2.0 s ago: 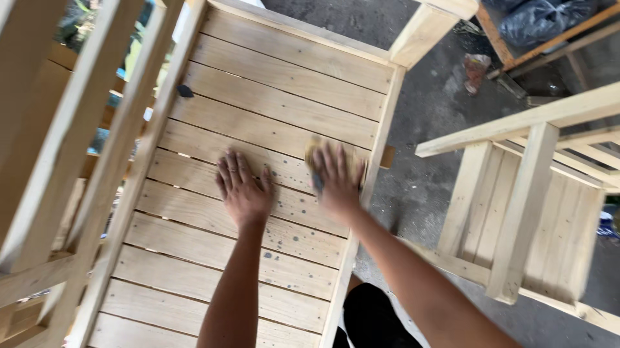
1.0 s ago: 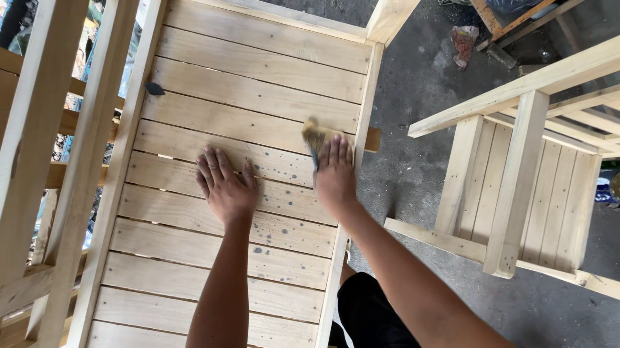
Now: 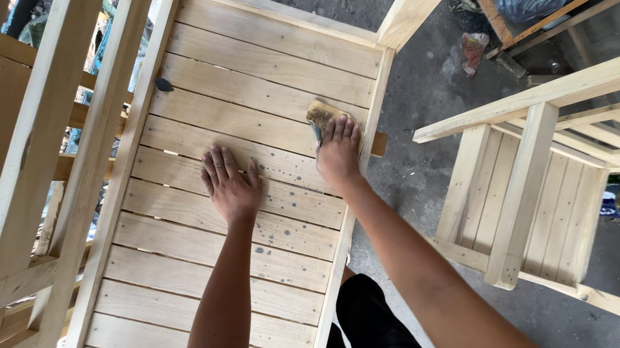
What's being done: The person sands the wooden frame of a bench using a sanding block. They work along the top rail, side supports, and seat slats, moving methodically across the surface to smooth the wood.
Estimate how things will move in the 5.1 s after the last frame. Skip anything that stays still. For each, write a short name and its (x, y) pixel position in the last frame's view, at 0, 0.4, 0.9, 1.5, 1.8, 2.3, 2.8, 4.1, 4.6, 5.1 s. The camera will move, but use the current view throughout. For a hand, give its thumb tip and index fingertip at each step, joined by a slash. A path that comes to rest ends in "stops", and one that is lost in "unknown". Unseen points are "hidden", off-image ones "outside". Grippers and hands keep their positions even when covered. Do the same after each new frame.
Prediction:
folded tan sandpaper: (331, 122) (332, 123) (322, 139) (292, 151) (249, 127) (285, 139) (275, 131) (216, 123) (193, 109) (324, 162)
left hand: (251, 162)/(221, 148) (253, 161)/(222, 146) (255, 160)/(224, 146) (256, 161)/(224, 145) (252, 162)/(229, 145) (221, 164)/(219, 148) (220, 164)/(217, 148) (224, 165)/(189, 155) (221, 165)/(187, 155) (218, 160)/(184, 149)
right hand: (323, 154)/(335, 131) (323, 155)/(335, 132) (314, 156)/(319, 129) (290, 173)/(279, 148) (253, 150)/(243, 126) (284, 158)/(275, 134) (279, 152)/(268, 127) (218, 139)/(202, 121) (198, 131)/(180, 111) (309, 182)/(312, 155)

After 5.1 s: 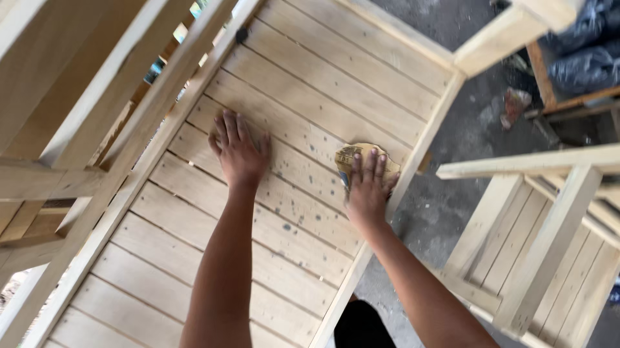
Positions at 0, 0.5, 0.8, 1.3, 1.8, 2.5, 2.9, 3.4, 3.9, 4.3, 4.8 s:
folded tan sandpaper: (363, 165) (371, 150) (354, 176) (371, 147) (336, 152) (343, 174) (276, 124) (284, 175) (238, 139) (218, 97) (214, 115)
left hand: (265, 135)/(236, 116) (279, 200)/(261, 173) (280, 197)/(263, 171) (280, 199)/(263, 173) (280, 200)/(263, 173) (272, 168)/(257, 144) (270, 168)/(254, 145) (273, 167)/(270, 145) (281, 141)/(267, 120) (249, 110)/(249, 96) (258, 129)/(262, 114)
right hand: (343, 181)/(354, 156) (345, 170)/(362, 148) (336, 188)/(350, 163) (343, 172)/(359, 148) (324, 174)/(331, 149) (330, 188)/(331, 162) (260, 139)/(263, 117) (282, 172)/(282, 166) (354, 159)/(374, 139) stops

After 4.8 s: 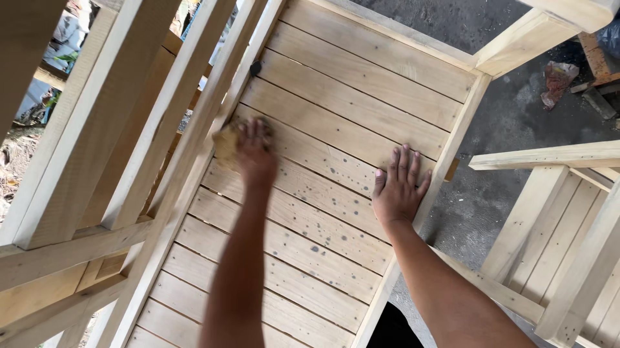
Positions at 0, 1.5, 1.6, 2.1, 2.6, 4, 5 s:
folded tan sandpaper: (238, 142) (304, 171) (279, 154) (283, 157) (274, 143) (353, 221) (374, 189)
left hand: (280, 150)/(282, 134) (310, 165)/(322, 151) (295, 154)/(300, 147) (297, 161)/(305, 155) (312, 148)/(307, 133) (383, 241)/(395, 216) (394, 222)/(404, 198)
right hand: (380, 171)/(397, 148) (379, 171)/(395, 149) (379, 171)/(395, 148) (378, 171)/(394, 148) (391, 167)/(398, 148) (415, 200)/(423, 180) (423, 195)/(428, 173)

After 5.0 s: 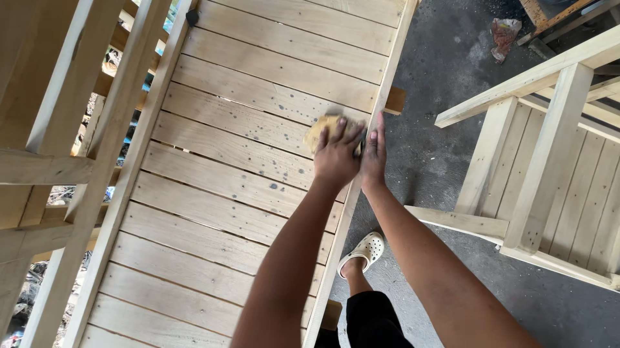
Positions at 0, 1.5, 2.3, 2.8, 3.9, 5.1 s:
folded tan sandpaper: (330, 135) (312, 157) (196, 139) (178, 117) (191, 100) (247, 117)
left hand: (354, 165)/(360, 139) (326, 166)/(322, 137) (222, 141)/(221, 122) (202, 110)/(199, 90) (206, 117)/(197, 100) (269, 137)/(262, 129)
right hand: (375, 131)/(379, 112) (349, 148)/(362, 127) (308, 150)/(327, 123) (308, 153)/(329, 126) (312, 150)/(331, 124) (318, 145)/(328, 122)

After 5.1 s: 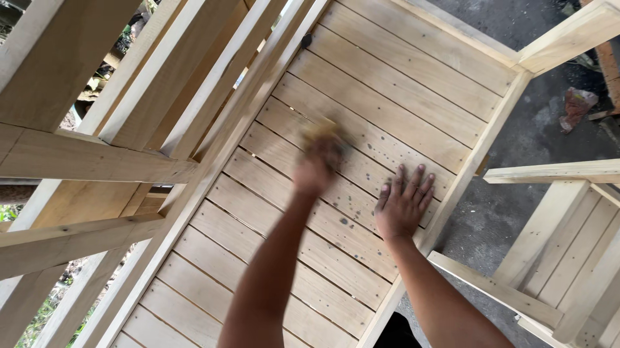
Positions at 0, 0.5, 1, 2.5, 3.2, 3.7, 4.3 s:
folded tan sandpaper: (321, 137) (289, 144) (256, 138) (256, 126) (259, 123) (240, 152) (230, 175)
left hand: (337, 162)/(330, 152) (312, 173)/(309, 152) (279, 159)/(279, 150) (260, 149)/(259, 131) (269, 136)/(266, 116) (251, 166)/(246, 146) (231, 197)/(231, 177)
right hand: (387, 185)/(402, 165) (392, 183)/(404, 164) (388, 180)/(404, 161) (386, 186)/(405, 165) (387, 185)/(406, 163) (388, 179)/(407, 158) (344, 195)/(369, 171)

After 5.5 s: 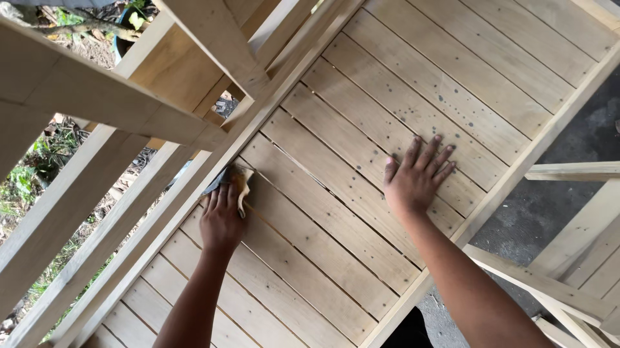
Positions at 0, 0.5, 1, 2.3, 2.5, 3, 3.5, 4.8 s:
folded tan sandpaper: (231, 185) (250, 156) (318, 101) (321, 84) (357, 124) (353, 137) (305, 99) (299, 116)
left hand: (244, 197)/(237, 172) (261, 170)/(262, 151) (334, 125)/(335, 103) (346, 107)/(339, 91) (351, 130)/(359, 110) (362, 143)/(364, 126) (329, 129)/(320, 110) (332, 121)/(333, 128)
right hand: (392, 157)/(420, 136) (389, 161)/(419, 140) (388, 162)/(416, 140) (422, 162)/(439, 141) stops

